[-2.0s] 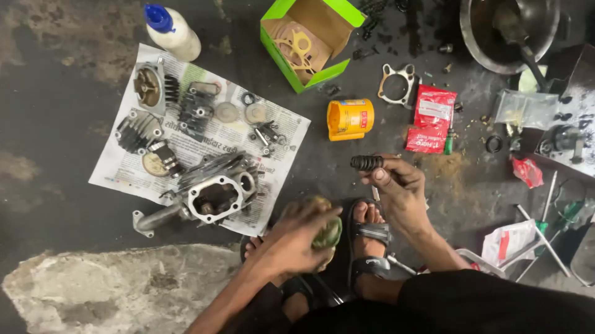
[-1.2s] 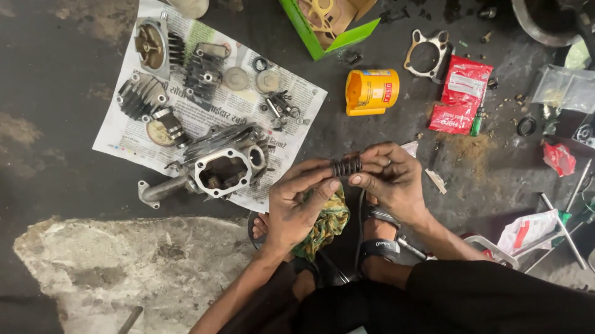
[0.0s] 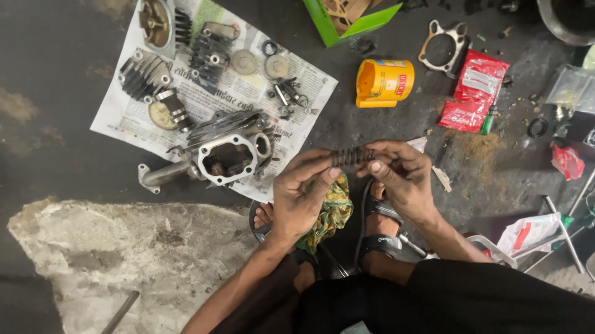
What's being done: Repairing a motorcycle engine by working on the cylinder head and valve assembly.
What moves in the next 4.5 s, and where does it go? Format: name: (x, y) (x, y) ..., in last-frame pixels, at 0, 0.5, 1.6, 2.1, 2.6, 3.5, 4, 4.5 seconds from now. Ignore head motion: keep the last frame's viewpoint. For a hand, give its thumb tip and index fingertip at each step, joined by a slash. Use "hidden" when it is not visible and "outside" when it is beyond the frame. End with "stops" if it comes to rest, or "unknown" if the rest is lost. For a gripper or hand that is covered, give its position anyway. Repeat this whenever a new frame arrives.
green and yellow patterned rag: (330, 212) (330, 212) (318, 211) (322, 226) (302, 222) (316, 208) (322, 196) (321, 197)
large outer valve spring: (347, 157) (336, 163) (265, 149) (259, 155) (254, 150) stops
left hand: (335, 173)/(336, 160) (327, 180)/(324, 168) (329, 242)/(321, 211) (320, 226)/(322, 217) (290, 216)/(293, 195) (312, 190)/(308, 178) (309, 179)/(310, 170) (330, 184)/(326, 169)
right hand: (372, 166)/(370, 148) (357, 170)/(353, 158) (270, 158)/(271, 143) (262, 157)/(271, 157) (256, 113)/(251, 104) (319, 194)/(316, 186) (333, 181)/(323, 164) (346, 179)/(340, 165)

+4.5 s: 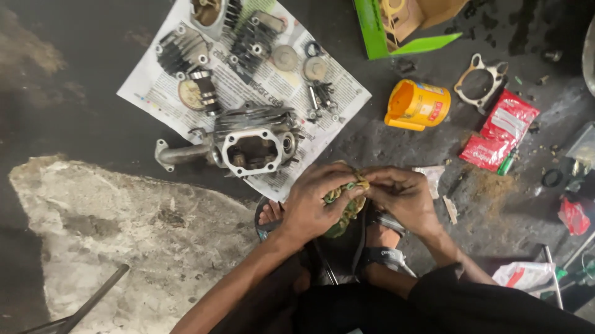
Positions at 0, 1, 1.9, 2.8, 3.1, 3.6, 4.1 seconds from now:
green and yellow patterned rag: (344, 202) (357, 223) (362, 237) (348, 220) (348, 226) (331, 183) (338, 213)
round valve spring retainer: hidden (366, 185) (372, 191) (362, 179) (360, 187) (356, 191) (352, 197)
left hand: (360, 191)/(358, 177) (357, 187)/(362, 182) (359, 197)/(361, 189) (355, 186)/(354, 179) (351, 192)/(351, 185) (352, 199)/(352, 188) (349, 203)/(336, 189)
right hand: (369, 189)/(366, 175) (371, 193)/(368, 186) (372, 201)/(372, 196) (368, 179)/(360, 166) (367, 192)/(366, 180) (363, 190)/(355, 185) (355, 202)/(348, 199)

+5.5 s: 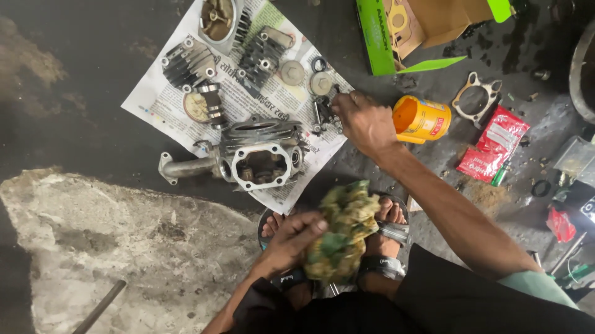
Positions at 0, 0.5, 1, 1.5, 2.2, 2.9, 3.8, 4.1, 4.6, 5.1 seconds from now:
green and yellow patterned rag: (342, 232) (344, 228) (352, 223) (352, 223) (353, 215) (354, 216) (353, 210) (350, 209) (352, 211) (348, 208)
left hand: (324, 225)/(332, 234) (305, 197)/(332, 194) (342, 207)/(350, 203) (338, 212)/(341, 218) (341, 203)/(344, 202) (338, 208)/(344, 206) (342, 201)/(346, 192) (343, 202)/(344, 186) (342, 215)/(345, 203) (333, 205)/(336, 185)
right hand: (336, 109)/(338, 105) (389, 204)/(384, 204) (357, 209)/(357, 205) (355, 207)/(359, 201) (359, 202)/(363, 204) (362, 199)/(360, 196) (360, 205)/(351, 192) (361, 203)/(353, 189) (357, 204)/(350, 201) (375, 188)/(356, 188)

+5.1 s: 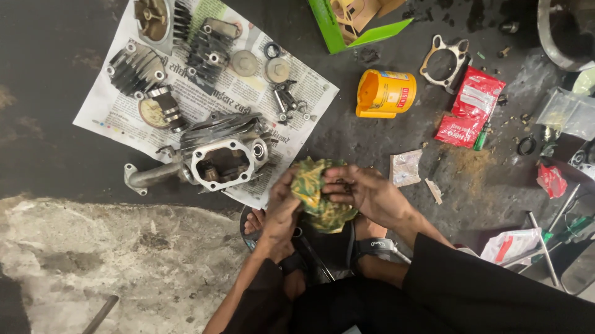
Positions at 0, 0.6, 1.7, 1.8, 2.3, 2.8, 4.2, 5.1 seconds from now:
green and yellow patterned rag: (321, 195) (323, 219) stops
left hand: (307, 194)/(310, 173) (345, 199)/(356, 180) (320, 181)/(323, 165) (323, 181)/(325, 163) (329, 184)/(329, 170) (326, 184)/(326, 172) (308, 183)/(318, 173) (308, 183)/(315, 178)
right hand: (348, 172)/(331, 174) (371, 169)/(336, 156) (343, 182)/(341, 168) (344, 181)/(341, 171) (344, 183)/(340, 177) (341, 180)/(339, 172) (358, 178)/(345, 169) (354, 179)/(341, 168)

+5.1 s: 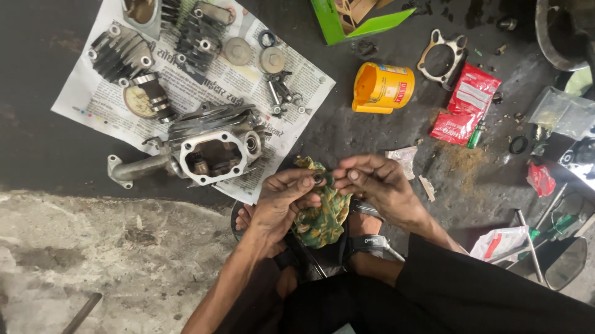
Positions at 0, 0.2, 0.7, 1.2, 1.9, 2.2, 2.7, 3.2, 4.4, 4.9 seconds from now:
green and yellow patterned rag: (322, 212) (322, 212) (322, 212) (322, 212) (322, 212) (322, 212) (322, 212) (322, 212) hidden (263, 201)
round valve spring retainer: (318, 178) (322, 178) (319, 177) (319, 178) (322, 179) (321, 180) (317, 181) (256, 144) hidden hidden
red C-clamp valve spring compressor: hidden hidden hidden hidden hidden hidden hidden hidden (492, 283) (472, 280)
left hand: (307, 179)/(314, 174) (309, 179)/(316, 173) (310, 178)/(317, 174) (311, 180)/(318, 176) (313, 180)/(321, 180) (313, 180)/(319, 180) (310, 183)/(317, 176) (312, 224)/(309, 214) unknown
right hand: (354, 176)/(341, 164) (353, 175)/(346, 167) (333, 182)/(329, 172) (329, 183)/(327, 175) (330, 186)/(327, 176) (331, 186)/(328, 176) (322, 187)/(319, 174) (258, 147)/(257, 137) (395, 228)/(393, 202) (403, 281)/(415, 267)

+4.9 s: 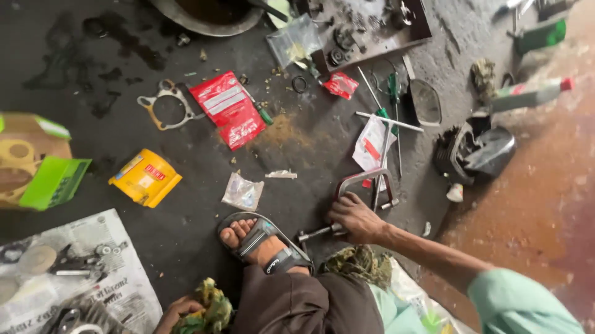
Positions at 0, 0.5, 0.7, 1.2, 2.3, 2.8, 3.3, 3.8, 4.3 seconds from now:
green and yellow patterned rag: (206, 311) outside (178, 326) (263, 134) (153, 182) (214, 260) (211, 281) (170, 261) outside
red C-clamp valve spring compressor: (358, 192) (374, 183) (379, 166) (343, 181) (287, 164) (171, 234) (195, 222) (191, 248) (127, 308)
left hand: (189, 312)/(200, 303) outside outside/(182, 313) (264, 173)/(282, 143) (132, 211)/(127, 211) (237, 290)/(220, 293) (216, 289)/(195, 288) (147, 266)/(149, 268) (214, 327)/(184, 333)
right hand: (337, 240)/(332, 223) (357, 218)/(345, 206) (383, 160)/(382, 155) (499, 67)/(463, 144) (485, 43)/(452, 111) (369, 14)/(336, 114) (348, 77)/(341, 120) (317, 101)/(314, 158) (298, 103)/(271, 190)

